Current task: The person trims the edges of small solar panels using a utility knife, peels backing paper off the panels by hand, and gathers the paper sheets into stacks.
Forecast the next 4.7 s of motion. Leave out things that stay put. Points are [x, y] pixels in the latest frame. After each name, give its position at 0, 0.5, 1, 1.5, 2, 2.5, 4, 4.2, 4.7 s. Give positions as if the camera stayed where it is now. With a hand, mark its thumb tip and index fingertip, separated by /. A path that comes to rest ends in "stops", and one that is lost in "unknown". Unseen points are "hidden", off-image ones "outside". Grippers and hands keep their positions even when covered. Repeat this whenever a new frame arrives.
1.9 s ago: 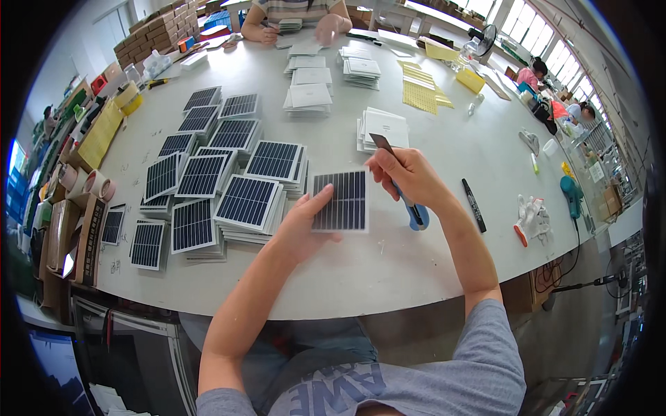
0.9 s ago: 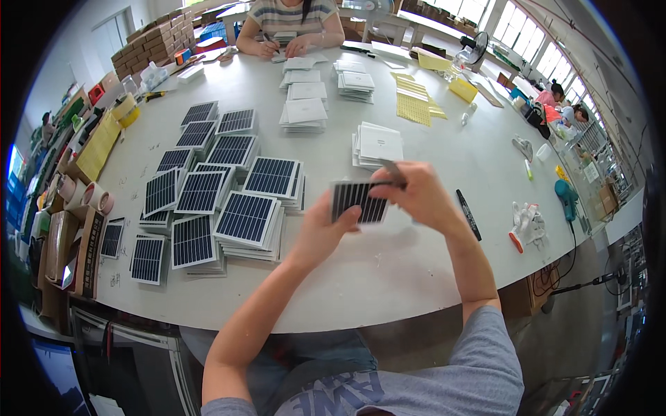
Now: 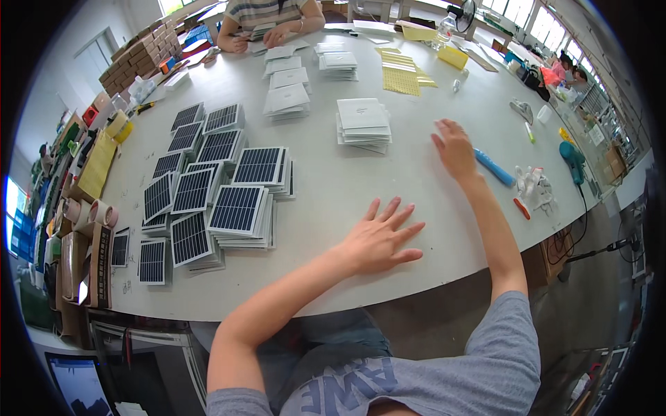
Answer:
stack of solar panels: [261, 167] [261, 167] [261, 167] [261, 167] [261, 167] [263, 170] [303, 213] [303, 213] [288, 202]
stack of solar panels: [238, 212] [238, 212] [238, 212] [238, 212] [238, 212] [245, 209] [302, 269] stops
small solar panel: [259, 165] [259, 165] [259, 165] [259, 165] [259, 165] [259, 168] [276, 150] [272, 155] [272, 155]
small solar panel: hidden hidden hidden hidden hidden hidden [301, 211] [301, 211] [286, 197]
left hand: [418, 258]/[418, 221] [379, 236]/[372, 201] [369, 237]/[356, 202] [417, 334]/[434, 314] [269, 270]/[290, 248] [249, 243]/[262, 211] [244, 182]/[256, 176] [236, 182]/[257, 177] [285, 225]/[251, 169]
right hand: [432, 137]/[438, 122] [408, 251]/[391, 230] [540, 203]/[517, 194] [399, 142]/[407, 115] [367, 103]/[371, 108] [249, 164]/[263, 155] [308, 151]/[305, 145] [321, 183]/[315, 161] [299, 189]/[289, 160]

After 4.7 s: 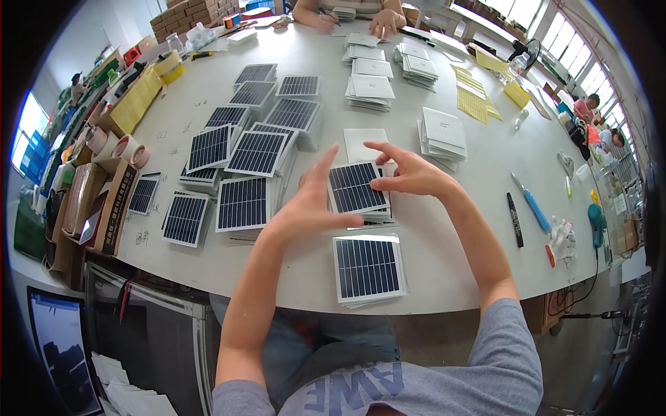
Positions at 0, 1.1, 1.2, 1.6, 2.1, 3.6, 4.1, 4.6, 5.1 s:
small solar panel: [357, 187] [374, 169] [370, 184] [368, 127] [362, 139] hidden hidden hidden hidden
small solar panel: hidden hidden hidden hidden hidden [349, 192] [371, 124] [366, 140] hidden
small solar panel: hidden hidden hidden hidden hidden hidden [349, 194] [353, 189] [372, 152]
left hand: [358, 217]/[329, 148] [351, 223]/[322, 149] [351, 218]/[324, 152] [347, 218]/[330, 158] [350, 219]/[334, 159] [331, 232]/[337, 158] [338, 233]/[333, 152] [347, 225]/[319, 156] [349, 222]/[321, 158]
right hand: [374, 184]/[368, 151] [392, 147]/[392, 149] [385, 157]/[383, 159] [397, 129]/[395, 125] [367, 159]/[372, 123] [365, 187]/[367, 164] [388, 134]/[393, 134] [375, 194]/[373, 162] [393, 142]/[394, 141]

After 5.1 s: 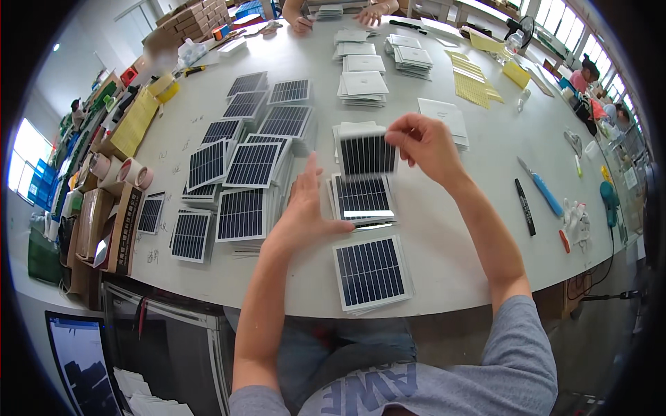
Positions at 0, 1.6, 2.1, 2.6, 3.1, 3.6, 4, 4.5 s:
small solar panel: hidden [370, 156] [370, 180] [369, 181] [369, 182] [369, 173] [362, 143] hidden
small solar panel: hidden hidden hidden hidden hidden hidden [362, 196] [361, 140]
left hand: [351, 227]/[319, 164] [347, 231]/[329, 174] stops
right hand: [389, 141]/[391, 139] [390, 130]/[392, 143] [383, 150]/[387, 162] [384, 148]/[385, 161] [385, 156]/[383, 162] [385, 152]/[383, 157] [387, 147]/[387, 139] [388, 151]/[388, 144]

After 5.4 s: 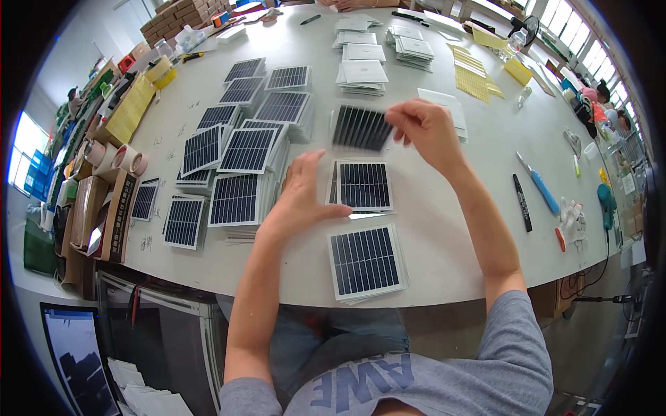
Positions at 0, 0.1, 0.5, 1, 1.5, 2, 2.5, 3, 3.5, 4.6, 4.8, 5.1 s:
small solar panel: [364, 185] [364, 185] [367, 191] [362, 112] [361, 123] stops
small solar panel: hidden hidden hidden [359, 193] [358, 189] [371, 157] [368, 152] [350, 175] [348, 179] [340, 180] [342, 147] [352, 135]
left hand: [348, 216]/[320, 150] [350, 215]/[330, 154] [348, 222]/[329, 162] [346, 222]/[334, 160] [350, 219]/[325, 158] [353, 198]/[338, 160] [344, 184]/[344, 166] [315, 153]/[323, 155] [313, 152]/[323, 155] [317, 154]/[312, 157] [298, 149]/[312, 157] [315, 157]/[323, 161]
right hand: [388, 116]/[387, 116] [390, 116]/[389, 112] [387, 195]/[381, 159] [392, 120]/[391, 114] [372, 173]/[372, 171] [388, 134]/[385, 142] [390, 122]/[388, 135] [375, 194]/[368, 183] [372, 200]/[366, 189] [359, 186]/[355, 184] [359, 164]/[360, 165] [360, 158]/[361, 157]

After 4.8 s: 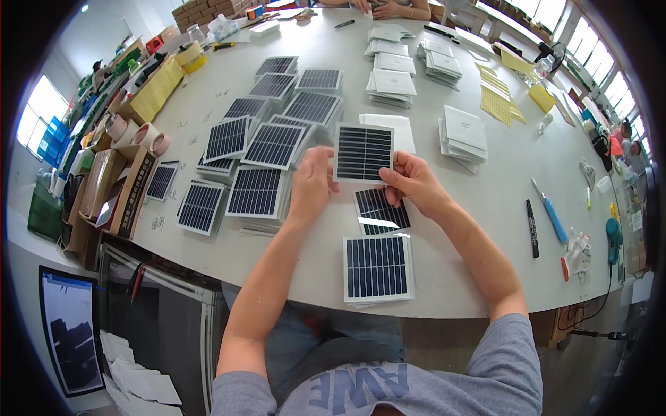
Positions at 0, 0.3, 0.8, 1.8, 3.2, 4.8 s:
small solar panel: [364, 153] [376, 143] [373, 144] [403, 112] hidden hidden
small solar panel: [376, 267] [376, 267] [376, 267] [376, 267] [375, 266] [393, 198]
left hand: [321, 149]/[334, 159] [337, 159]/[344, 164] [336, 161]/[344, 165] [370, 210]/[354, 170] unknown
right hand: [380, 172]/[380, 173] [381, 165]/[382, 165] [378, 168]/[380, 166] [427, 126]/[423, 129] [398, 242]/[398, 217] [412, 231]/[412, 219]

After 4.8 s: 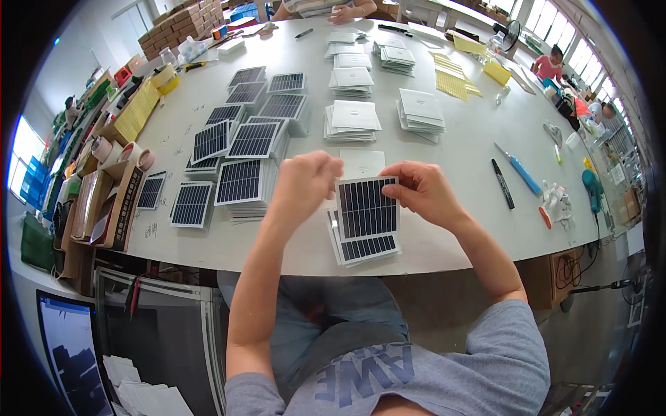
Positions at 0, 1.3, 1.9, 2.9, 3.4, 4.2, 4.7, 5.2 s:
small solar panel: [367, 208] [364, 162] hidden hidden hidden hidden hidden hidden
small solar panel: hidden [349, 226] [367, 164] hidden hidden hidden hidden hidden
small solar panel: hidden hidden hidden [363, 228] [371, 166] hidden hidden hidden
small solar panel: hidden hidden hidden hidden [365, 230] [365, 230] [362, 162] [375, 157]
left hand: [342, 165]/[336, 175] [348, 241]/[323, 198] [355, 255]/[336, 202] [352, 265]/[333, 198] [352, 267]/[320, 191] [353, 266]/[336, 202] stops
right hand: [385, 191]/[383, 182] [346, 226]/[332, 188] [396, 200]/[392, 174] [354, 221]/[359, 190] [390, 164]/[390, 161] [391, 171]/[387, 164] [385, 184]/[384, 170] [402, 139]/[399, 146]

